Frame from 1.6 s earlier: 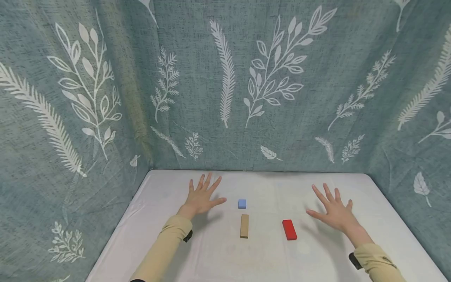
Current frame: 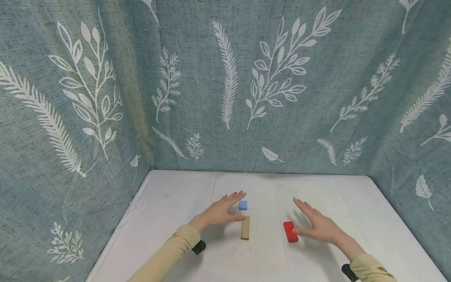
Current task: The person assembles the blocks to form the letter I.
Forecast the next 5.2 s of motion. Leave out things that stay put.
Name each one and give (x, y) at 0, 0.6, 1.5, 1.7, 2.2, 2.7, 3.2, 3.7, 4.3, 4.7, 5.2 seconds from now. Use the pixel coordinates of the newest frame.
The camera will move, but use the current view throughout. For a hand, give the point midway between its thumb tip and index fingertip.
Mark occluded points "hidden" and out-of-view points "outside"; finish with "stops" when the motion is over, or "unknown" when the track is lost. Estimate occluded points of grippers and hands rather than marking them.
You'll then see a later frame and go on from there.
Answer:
red rectangular block: (290, 231) (290, 231) (290, 231) (290, 231) (290, 231) (290, 231) (289, 230) (288, 227) (283, 224) (280, 225) (277, 229)
left hand: (236, 203) (239, 213) (236, 221) (236, 222) stops
right hand: (282, 212) (279, 219) (280, 228) (280, 229) (280, 229) (280, 229) (279, 229) (278, 226) (274, 222) (270, 223) (268, 227)

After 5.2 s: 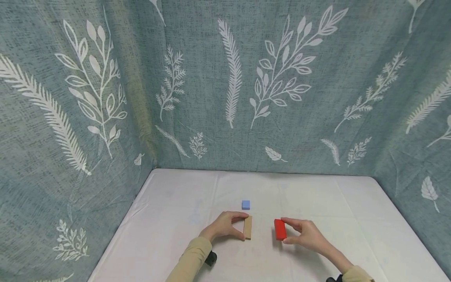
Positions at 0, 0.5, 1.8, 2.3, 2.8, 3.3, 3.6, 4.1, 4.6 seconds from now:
red rectangular block: (280, 229) (278, 232) (279, 239) stops
right hand: (271, 227) (269, 230) (269, 237) (269, 237) (269, 237) (269, 236) (269, 234) (270, 228) (269, 234)

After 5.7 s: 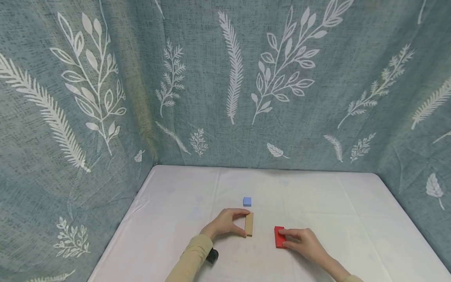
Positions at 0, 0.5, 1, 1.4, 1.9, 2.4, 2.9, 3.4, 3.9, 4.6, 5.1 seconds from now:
long natural wood block: (249, 224) (249, 224) (249, 224) (249, 224) (249, 220) (252, 209) (257, 200) (264, 192) (271, 195) (277, 201) (277, 206)

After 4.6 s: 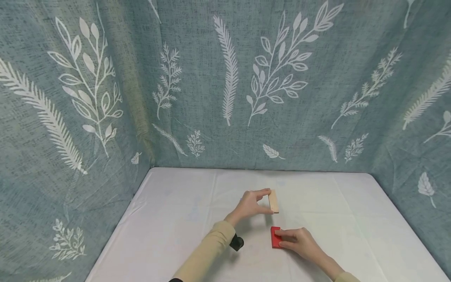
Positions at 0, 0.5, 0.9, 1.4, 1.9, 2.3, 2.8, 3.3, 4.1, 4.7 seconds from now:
long natural wood block: (273, 201) (274, 206) (274, 209) (274, 212) (274, 213) stops
left hand: (263, 199) (263, 205) (264, 208) (264, 210) (265, 211) stops

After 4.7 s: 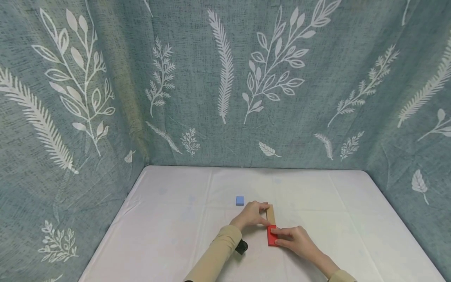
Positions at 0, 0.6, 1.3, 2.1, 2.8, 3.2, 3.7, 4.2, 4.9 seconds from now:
left hand: (260, 213) (261, 213) (260, 212) (260, 213) (260, 213) (260, 212) (259, 212) (255, 200) (241, 185)
right hand: (262, 233) (263, 233) (262, 232) (260, 222) stops

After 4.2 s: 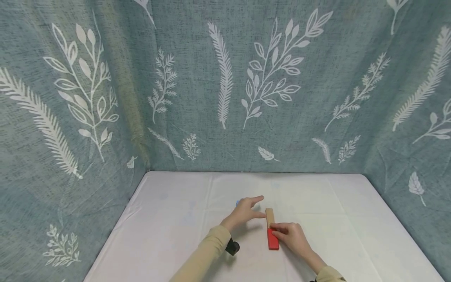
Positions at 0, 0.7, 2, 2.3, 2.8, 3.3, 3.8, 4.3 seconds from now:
left hand: (255, 204) (241, 189) (231, 201) stops

